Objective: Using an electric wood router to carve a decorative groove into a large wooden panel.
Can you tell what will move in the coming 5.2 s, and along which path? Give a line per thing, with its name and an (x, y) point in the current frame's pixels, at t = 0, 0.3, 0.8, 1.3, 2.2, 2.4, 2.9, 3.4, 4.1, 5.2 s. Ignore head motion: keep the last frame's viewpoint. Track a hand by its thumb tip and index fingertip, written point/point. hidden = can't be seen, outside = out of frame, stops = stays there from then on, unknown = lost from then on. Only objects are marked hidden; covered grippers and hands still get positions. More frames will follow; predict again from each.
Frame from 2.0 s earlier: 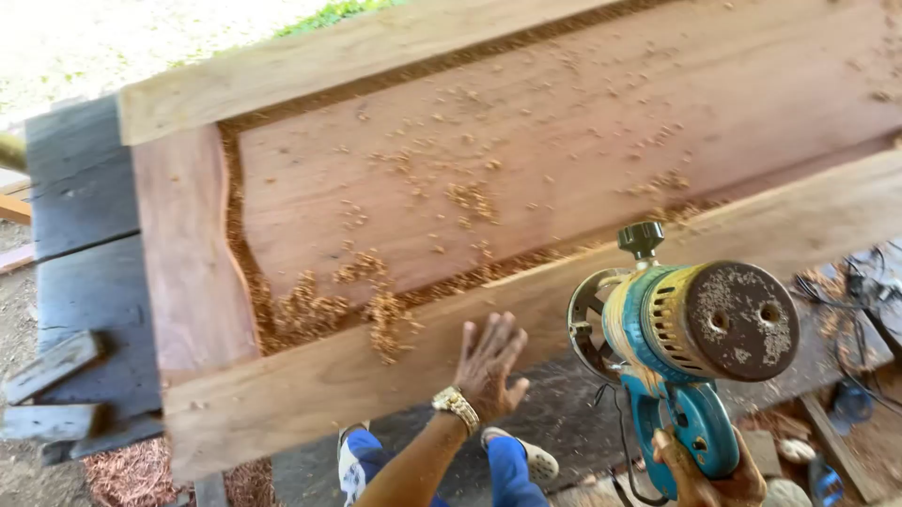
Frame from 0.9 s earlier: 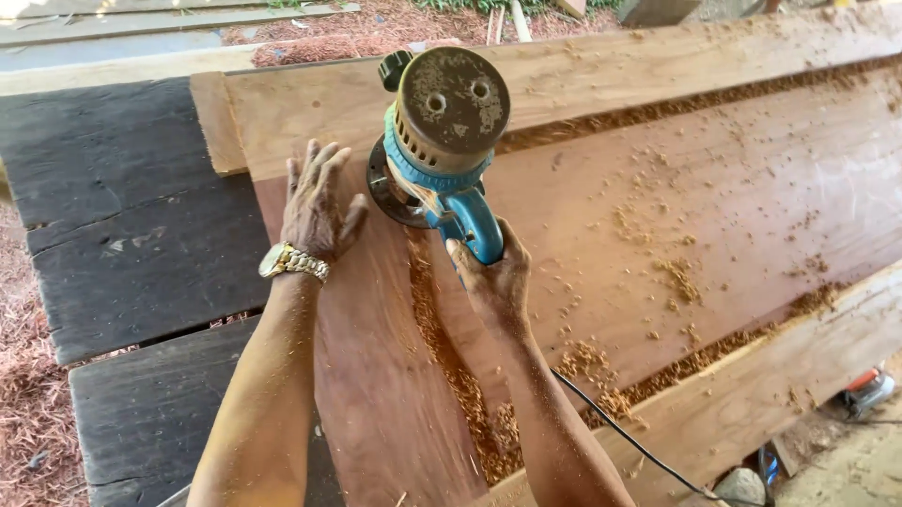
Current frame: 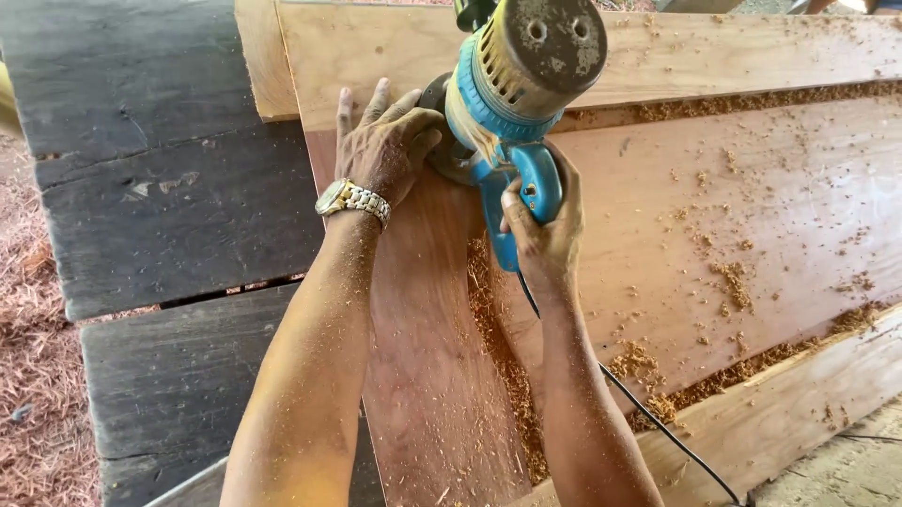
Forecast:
blue electric wood router: (507, 101) (503, 106) (489, 102) (484, 102) (481, 98) (480, 99) (485, 105) (488, 120) (491, 144) (489, 189)
left hand: (436, 133)/(436, 118) (430, 133)/(434, 123) (423, 125)/(421, 112) (419, 117)/(420, 111) (419, 113)/(409, 108) (417, 111)/(413, 110) (424, 120)/(420, 114) (425, 132)/(421, 127) (428, 157)/(423, 149) (431, 195)/(426, 186)
right hand: (506, 194)/(538, 143) (494, 178)/(533, 140) (470, 185)/(518, 144) (464, 187)/(509, 145) (461, 188)/(505, 145) (464, 188)/(508, 143) (467, 197)/(508, 152) (467, 207)/(511, 163) (467, 231)/(511, 188) (469, 272)/(510, 232)

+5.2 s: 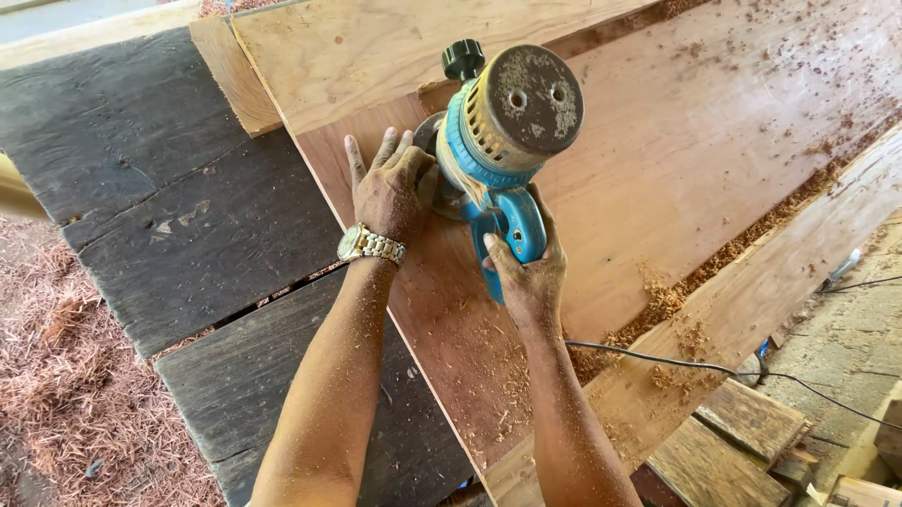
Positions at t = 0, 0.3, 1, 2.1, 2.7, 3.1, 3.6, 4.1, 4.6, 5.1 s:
blue electric wood router: (493, 152) (492, 176) (507, 231) (516, 273) (519, 312) (512, 324) (513, 340) (524, 367) (524, 386) (538, 407)
left hand: (434, 168)/(426, 160) (436, 190)/(426, 179) (449, 241)/(440, 230) (464, 280)/(459, 273) (468, 318)/(462, 309) (463, 330)/(458, 321) (464, 348)/(460, 338) (475, 372)/(471, 363) (474, 391)/(471, 380) (488, 409)/(483, 396)
right hand: (493, 236)/(523, 190) (491, 261)/(524, 215) (503, 315)/(536, 272) (515, 354)/(552, 309) (519, 393)/(547, 352) (517, 405)/(544, 361) (518, 424)/(545, 376) (530, 449)/(555, 405) (534, 466)/(560, 420) (546, 489)/(573, 444)

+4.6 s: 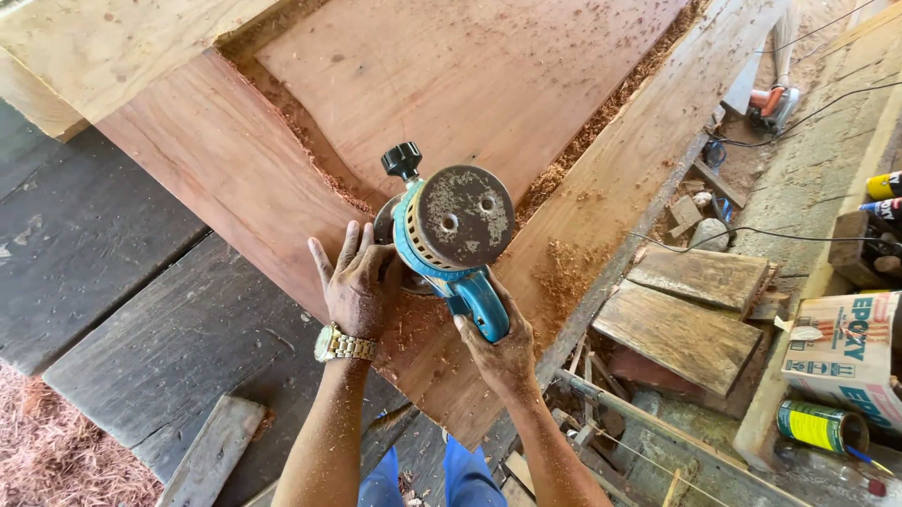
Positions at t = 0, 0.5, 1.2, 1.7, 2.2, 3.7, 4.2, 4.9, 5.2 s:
blue electric wood router: (445, 244) (462, 262) (488, 288) (498, 300) (502, 306) (512, 293) (524, 283) (544, 264) (545, 264)
left hand: (397, 258)/(393, 249) (412, 272)/(407, 261) (439, 293)/(434, 282) (452, 313)/(448, 292) (457, 312)/(453, 299) (463, 301)/(466, 284) (471, 292)/(472, 274) (490, 276)/(490, 256) (489, 275)/(491, 258)
right hand: (459, 315)/(483, 269) (474, 333)/(498, 290) (499, 356)/(524, 314) (507, 368)/(534, 328) (513, 372)/(536, 335) (520, 361)/(547, 321) (531, 349)/(557, 309) (551, 331)/(576, 296) (552, 330)/(578, 295)

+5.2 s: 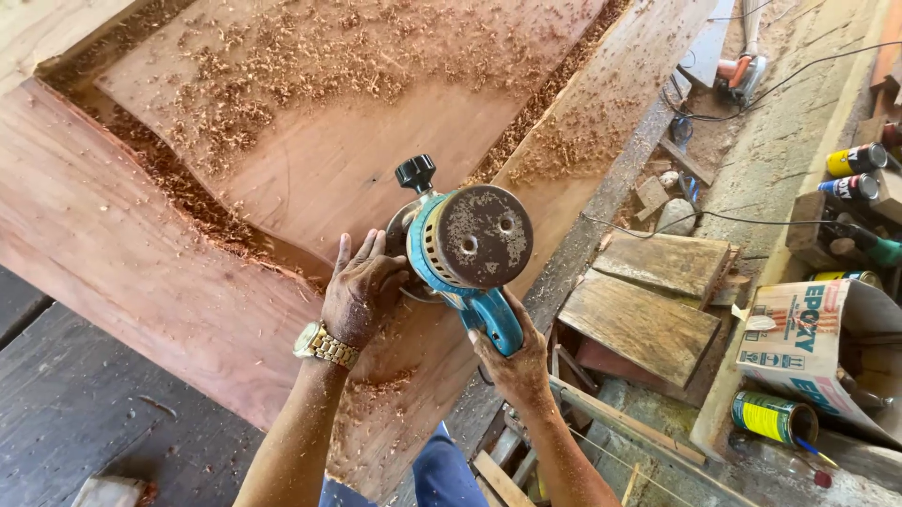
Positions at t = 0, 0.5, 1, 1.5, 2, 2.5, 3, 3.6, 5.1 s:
blue electric wood router: (459, 258) (471, 246) (485, 235) (487, 224) (494, 218) (496, 209) (499, 200) (501, 185) (508, 183)
left hand: (402, 279)/(402, 260) (412, 272)/(413, 255) (420, 263)/(422, 241) (427, 259)/(426, 231) (427, 257)/(434, 236) (431, 242)/(437, 224) (430, 233)/(438, 214) (440, 218)/(444, 203) (448, 210)/(448, 191)
right hand: (473, 330)/(499, 286) (483, 319)/(505, 276) (491, 308)/(515, 264) (495, 299)/(519, 258) (501, 293)/(526, 252) (500, 283)/(525, 242) (502, 274)/(525, 235) (503, 260)/(528, 222) (514, 256)/(543, 215)

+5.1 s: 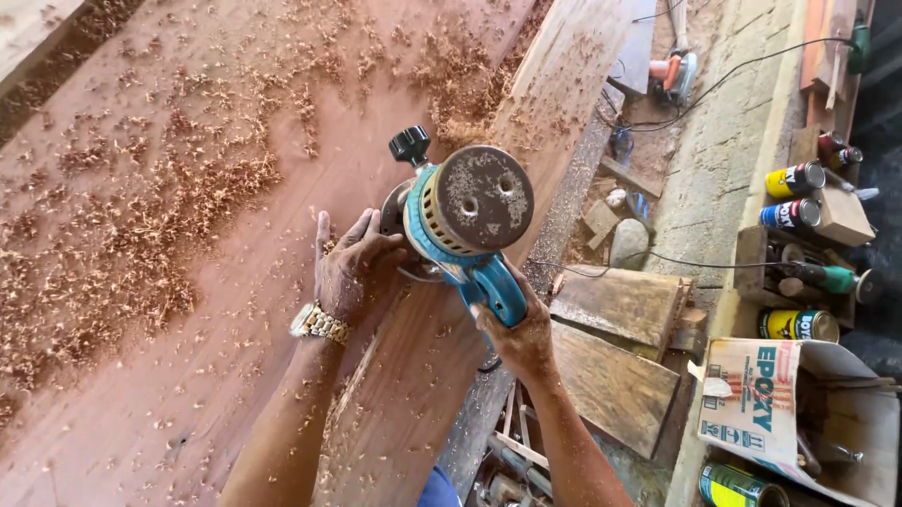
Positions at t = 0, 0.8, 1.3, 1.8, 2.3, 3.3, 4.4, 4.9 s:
blue electric wood router: (458, 224) (479, 209) (483, 204) (491, 190) (496, 177) (504, 144) (508, 124) (513, 119)
left hand: (399, 260)/(396, 239) (418, 244)/(412, 221) (418, 242)/(415, 219) (421, 224)/(418, 205) (424, 214)/(420, 200) (436, 188)/(427, 177) (431, 170)/(435, 164) (441, 166)/(438, 160)
right hand: (475, 305)/(500, 255) (489, 289)/(512, 243) (492, 288)/(511, 243) (498, 275)/(516, 235) (502, 265)/(515, 231) (514, 241)/(525, 209) (518, 223)/(527, 195) (521, 216)/(531, 188)

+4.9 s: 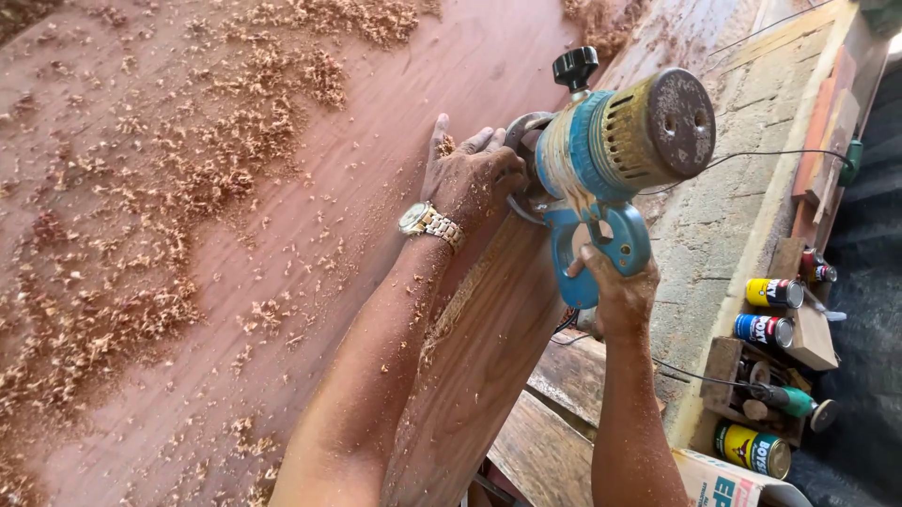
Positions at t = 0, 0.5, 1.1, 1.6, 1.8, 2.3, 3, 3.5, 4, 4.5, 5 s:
blue electric wood router: (606, 158) (608, 152) (606, 135) (601, 138) (600, 144) (587, 159) (580, 172) (575, 177) (571, 178) stops
left hand: (520, 181)/(517, 175) (527, 175)/(523, 168) (523, 159)/(522, 145) (519, 159)/(514, 141) (520, 164)/(512, 149) (515, 173)/(504, 169) (508, 184)/(500, 175) (505, 187)/(499, 177) (502, 188)/(494, 180) stops
right hand: (586, 249)/(600, 226) (593, 240)/(606, 215) (591, 225)/(605, 202) (582, 230)/(596, 208) (579, 232)/(593, 211) (567, 243)/(576, 228) (557, 254)/(574, 232) (553, 259)/(567, 238) (548, 260)/(564, 240) (547, 261)/(558, 246) (546, 262)/(557, 248)

